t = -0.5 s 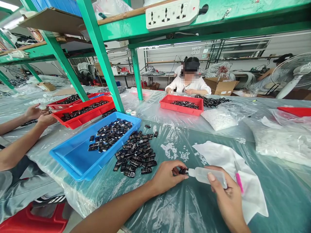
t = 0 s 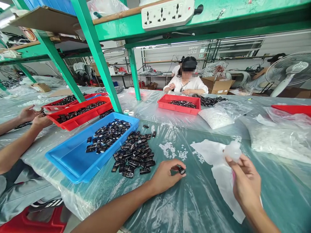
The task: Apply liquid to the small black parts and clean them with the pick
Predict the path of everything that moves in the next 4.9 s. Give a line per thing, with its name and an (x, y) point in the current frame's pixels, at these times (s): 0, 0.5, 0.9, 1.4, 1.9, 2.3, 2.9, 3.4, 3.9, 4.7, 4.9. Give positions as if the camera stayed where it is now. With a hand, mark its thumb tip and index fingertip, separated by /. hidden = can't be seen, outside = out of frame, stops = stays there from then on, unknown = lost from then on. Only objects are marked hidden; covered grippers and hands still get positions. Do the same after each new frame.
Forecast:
translucent squeeze bottle: (233, 151) (250, 161) (267, 170) stops
small black part: (180, 170) (176, 161) (166, 146) (164, 145) (171, 152) (177, 159) (180, 165) (180, 166) (178, 161) (180, 163) (180, 164)
left hand: (185, 175)/(187, 171) (183, 166)/(181, 162) (170, 148)/(169, 145) (169, 148)/(169, 145) (176, 155)/(176, 154) (181, 162)/(184, 163) (184, 168)/(183, 175) (184, 169)/(185, 175) (183, 167)/(186, 162) (186, 168)/(188, 164) (186, 169)/(188, 166)

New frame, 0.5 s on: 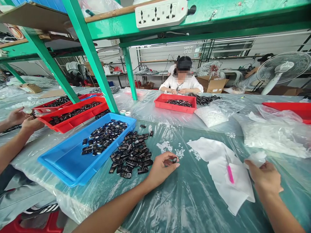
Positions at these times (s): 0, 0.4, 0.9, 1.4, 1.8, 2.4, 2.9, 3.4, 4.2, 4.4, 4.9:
translucent squeeze bottle: (243, 156) (258, 164) stops
small black part: (173, 160) (163, 145) (161, 145) (168, 151) (174, 158) (177, 164) (177, 165) (176, 160) (177, 162) (177, 162) (178, 168)
left hand: (180, 165)/(179, 161) (167, 147)/(167, 145) (166, 147)/(166, 144) (173, 154)/(174, 152) (178, 161)/(181, 161) (181, 167)/(180, 173) (181, 167)/(182, 173) (180, 165)/(183, 160) (183, 166)/(185, 162) (183, 167)/(185, 164) (184, 171)/(186, 173)

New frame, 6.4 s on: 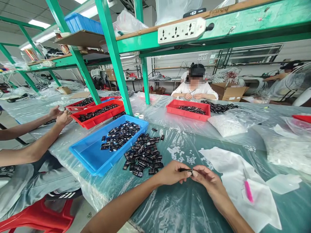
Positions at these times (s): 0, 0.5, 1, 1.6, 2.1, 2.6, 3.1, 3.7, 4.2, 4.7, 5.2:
translucent squeeze bottle: (283, 184) (283, 184) (283, 184) (283, 184) (283, 184) (283, 184) (283, 184) (283, 184) (283, 184) (262, 173) (243, 163)
small black part: (162, 137) (162, 137) (162, 137) (167, 135) (196, 165) (195, 165) (194, 164) (192, 166) (192, 167) (193, 171) (193, 173)
left hand: (195, 174)/(195, 179) (150, 129)/(151, 126) (152, 137)/(154, 134) (170, 138)/(170, 135) (195, 162)/(198, 156) (196, 164)/(198, 159) (195, 162)/(197, 157) (194, 165)/(197, 162) (191, 170)/(197, 166) (196, 175)/(202, 169) (200, 183)/(197, 177)
right hand: (195, 172)/(193, 170) (200, 170)/(196, 171) (195, 174)/(194, 180) (191, 180)/(190, 185) (198, 178)/(199, 171) (198, 176)/(198, 172) (199, 176)/(197, 170) (196, 178)/(194, 172) (273, 171)/(302, 162) unknown

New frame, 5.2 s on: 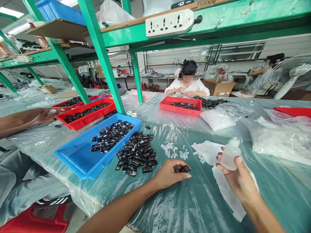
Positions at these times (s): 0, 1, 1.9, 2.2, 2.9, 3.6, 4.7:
translucent squeeze bottle: (230, 155) (202, 165) (204, 168) (205, 169) (205, 169) (202, 168) (204, 169)
left hand: (192, 177)/(189, 172) (186, 170)/(186, 164) (188, 172)/(186, 168) (189, 175)/(186, 167) (186, 169)/(190, 163) (186, 170)/(188, 165) (187, 171)/(188, 165)
right hand: (234, 155)/(223, 151) (207, 161)/(202, 163) (202, 168)/(203, 164) (202, 169)/(203, 164) (203, 169)/(204, 165) (202, 168)/(201, 164) (201, 171)/(203, 165)

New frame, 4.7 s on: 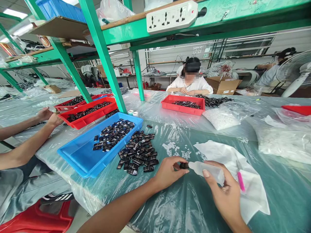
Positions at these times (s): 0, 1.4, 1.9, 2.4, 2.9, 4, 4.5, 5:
translucent squeeze bottle: (208, 172) (209, 174) (211, 171) (209, 167) (208, 166) (206, 175) (226, 153) (271, 166)
right hand: (204, 172)/(206, 165) (204, 173)/(206, 167) (210, 169)/(208, 166) (218, 162)/(207, 163) (215, 161)/(207, 163) (201, 173)/(204, 168) (228, 159)/(226, 153) (259, 165)/(274, 169)

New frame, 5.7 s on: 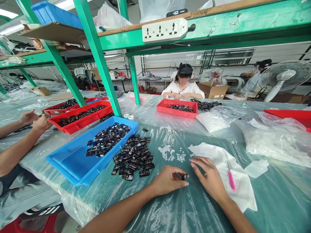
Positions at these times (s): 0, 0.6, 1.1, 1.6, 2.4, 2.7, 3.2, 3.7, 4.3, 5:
small black part: (182, 176) (184, 181) (183, 174) (181, 170) (179, 166) (181, 168) (184, 171) (183, 173) (182, 175) (142, 134)
left hand: (190, 186)/(189, 181) (190, 189)/(192, 186) (189, 181)/(192, 178) (186, 173)/(186, 182) (184, 167)/(183, 177) (186, 172)/(190, 174) (188, 174)/(193, 178) (187, 175)/(190, 182) (187, 177)/(188, 184) (143, 135)/(146, 129)
right hand: (193, 165)/(189, 160) (180, 154)/(173, 153) (184, 151)/(181, 148) (189, 170)/(185, 162) (189, 166)/(183, 162) (201, 164)/(200, 164) (195, 165)/(193, 164) (190, 170)/(187, 170) (188, 172)/(187, 169) (185, 171)/(181, 170)

